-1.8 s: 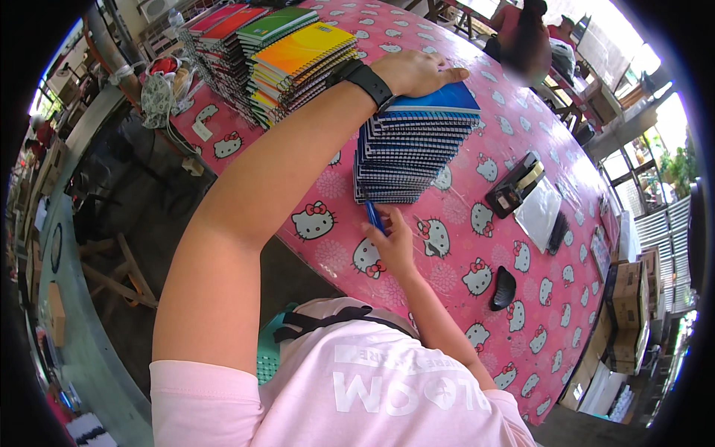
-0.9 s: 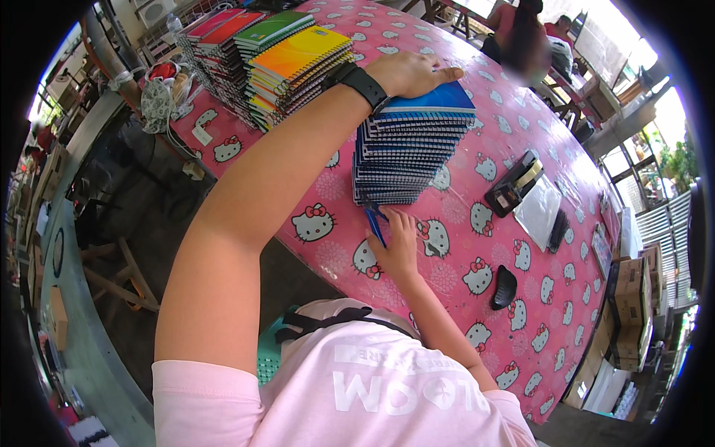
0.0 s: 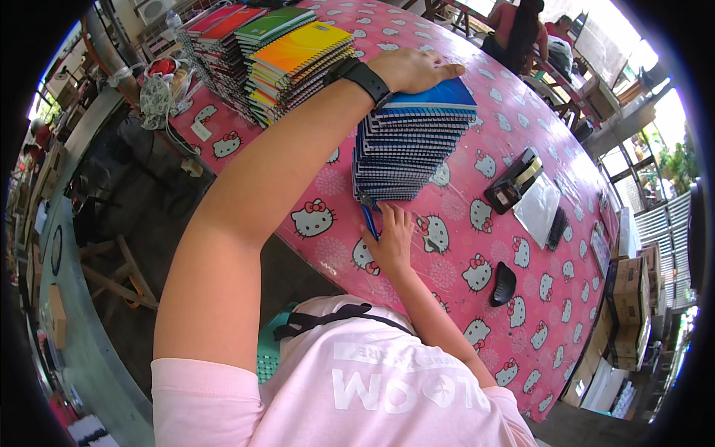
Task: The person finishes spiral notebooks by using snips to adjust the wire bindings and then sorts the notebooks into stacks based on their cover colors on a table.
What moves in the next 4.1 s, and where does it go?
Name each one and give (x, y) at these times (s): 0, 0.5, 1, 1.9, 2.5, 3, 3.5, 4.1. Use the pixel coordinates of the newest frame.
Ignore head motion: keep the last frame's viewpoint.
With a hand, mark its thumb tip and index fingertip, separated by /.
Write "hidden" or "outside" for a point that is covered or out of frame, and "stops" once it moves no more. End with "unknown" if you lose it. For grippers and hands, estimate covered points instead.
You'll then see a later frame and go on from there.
right hand: (366, 229)/(382, 203) (374, 217)/(371, 217) (374, 233)/(385, 207) (366, 232)/(377, 209) (368, 233)/(381, 208) (368, 225)/(376, 218) (365, 233)/(376, 211) (369, 237)/(381, 214)

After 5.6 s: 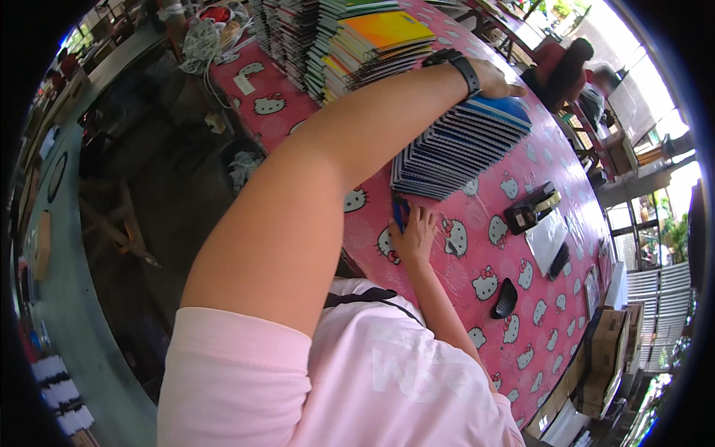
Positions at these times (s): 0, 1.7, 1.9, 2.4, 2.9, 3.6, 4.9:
blue-handled snips: (400, 212) (425, 244) stops
stack of blue spiral notebooks: (456, 145) (441, 137) (416, 138) (374, 127) (406, 95) (444, 98) (430, 92)
left hand: (528, 95)/(499, 80) (403, 147)/(395, 117) (376, 170)/(386, 161) (333, 181)/(339, 171) (405, 164)/(402, 137) (423, 65)/(437, 78) (416, 101)/(419, 106)
right hand: (393, 222)/(412, 203) (437, 205)/(439, 198) (433, 199)/(436, 197) (420, 189)/(430, 175) (445, 154)/(443, 141) (509, 87)/(492, 81) (466, 144)/(470, 148)

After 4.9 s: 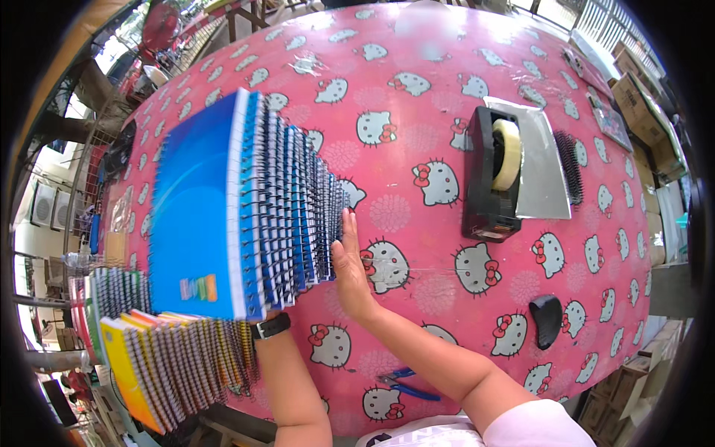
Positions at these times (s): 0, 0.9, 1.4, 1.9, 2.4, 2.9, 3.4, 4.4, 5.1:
stack of blue spiral notebooks: (246, 209) (334, 145) (319, 153) (307, 175) stops
stack of yellow spiral notebooks: (173, 363) (173, 363) (173, 363) (173, 363) (173, 363) (173, 363) (173, 363) (225, 295) (242, 358)
left hand: (247, 249)/(259, 232) (264, 196)/(292, 170) (189, 137)/(252, 89) (190, 252)/(223, 191) (452, 358)/(468, 353) (328, 384)/(339, 372) (182, 423)/(175, 405) (258, 353)/(236, 346) (269, 363)/(236, 349)
right hand: (334, 242)/(349, 210) (404, 182)/(387, 168) (415, 39)/(372, 47) (464, 169)/(441, 135) outside outside (420, 375)/(415, 337) (276, 288)/(258, 275) (292, 314)/(280, 294)

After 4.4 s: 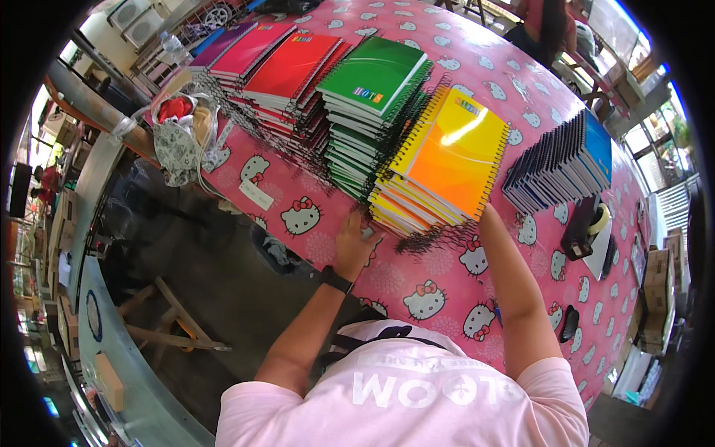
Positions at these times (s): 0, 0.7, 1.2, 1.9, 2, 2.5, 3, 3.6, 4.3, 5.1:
stack of yellow spiral notebooks: (439, 170) (473, 216) (472, 241) (477, 234) (473, 233) (477, 229) (485, 222) (493, 222) (451, 227) (455, 247)
left hand: (382, 236)/(365, 217) (399, 248)/(386, 217) (447, 276)/(426, 211) (465, 266)/(458, 220) (464, 271)/(454, 214) (484, 263)/(467, 177) (472, 303)/(504, 275) (481, 289)/(508, 262) (431, 221)/(409, 156) (421, 220)/(390, 182)
right hand: (444, 196)/(431, 178) (480, 217)/(469, 199) (522, 172)/(497, 157) (494, 160)/(480, 152) (495, 159)/(481, 150) (488, 158)/(478, 151) (490, 152)/(480, 148) (507, 222)/(485, 205) (473, 239)/(486, 226) (486, 265)/(484, 245)

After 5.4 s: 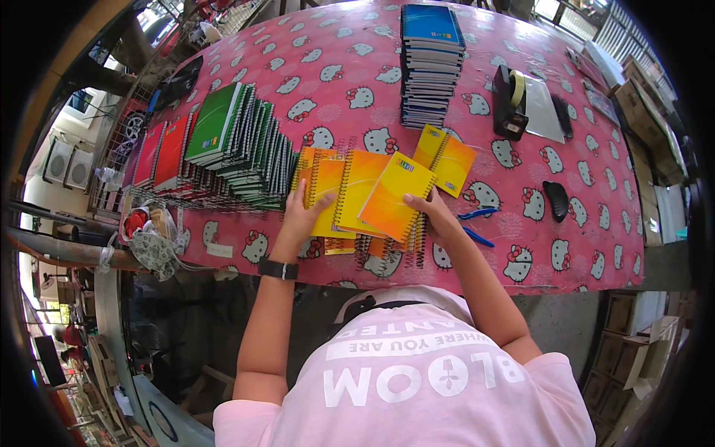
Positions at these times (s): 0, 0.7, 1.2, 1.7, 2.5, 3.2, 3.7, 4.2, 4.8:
stack of yellow spiral notebooks: (374, 201) (382, 201) (388, 205) (384, 211) (363, 216) (372, 221) (372, 221) (375, 233) (389, 248)
small bunch of yellow spiral notebooks: hidden hidden hidden hidden (417, 202) (526, 197) (529, 204) stops
left hand: (328, 195)/(301, 182) (339, 208)/(333, 196) (355, 211)/(348, 195) (366, 199)/(350, 185) (349, 213)/(330, 196) (363, 219)/(334, 198) (351, 221)/(331, 209) (354, 245)/(350, 228) (377, 259)/(380, 244)
right hand: (407, 197)/(412, 180) (422, 198)/(428, 174) (422, 195)/(427, 170) (390, 204)/(418, 168) (406, 213)/(434, 167) (536, 190)/(541, 174) (420, 199)/(426, 200) (403, 212)/(403, 199) (419, 218)/(412, 211)

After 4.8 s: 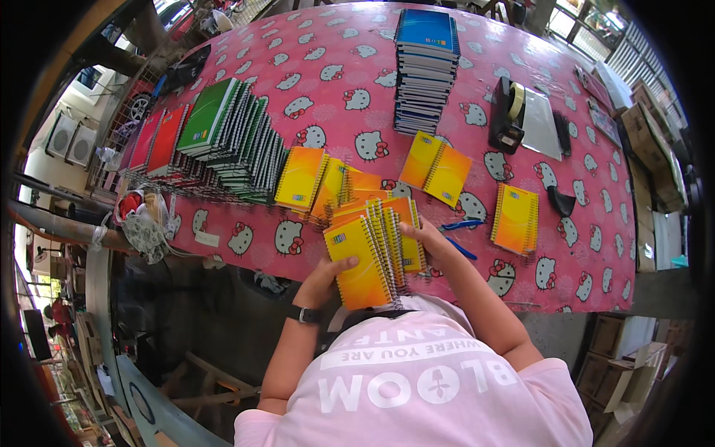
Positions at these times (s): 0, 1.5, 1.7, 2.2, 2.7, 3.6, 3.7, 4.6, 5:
stack of yellow spiral notebooks: (369, 251) (391, 252) (395, 252) (398, 248) (390, 234) (369, 221) (371, 221) (370, 228) (377, 224)
yellow spiral notebook: (332, 188) (336, 210) (336, 211) (307, 173) stops
left hand: (354, 262)/(360, 247) (336, 229)/(319, 216) (331, 233)/(321, 219) (309, 196)/(289, 182) (373, 226)/(368, 211) (344, 211)/(362, 214) (348, 213)/(364, 216) (342, 222)/(365, 218) (356, 210)/(376, 217)
right hand: (400, 224)/(396, 216) (419, 241)/(418, 214) (421, 242)/(418, 214) (430, 238)/(420, 218) (405, 221)/(401, 209) (404, 217)/(402, 211) (403, 216)/(401, 212) (390, 246)/(399, 211) (388, 246)/(412, 218)

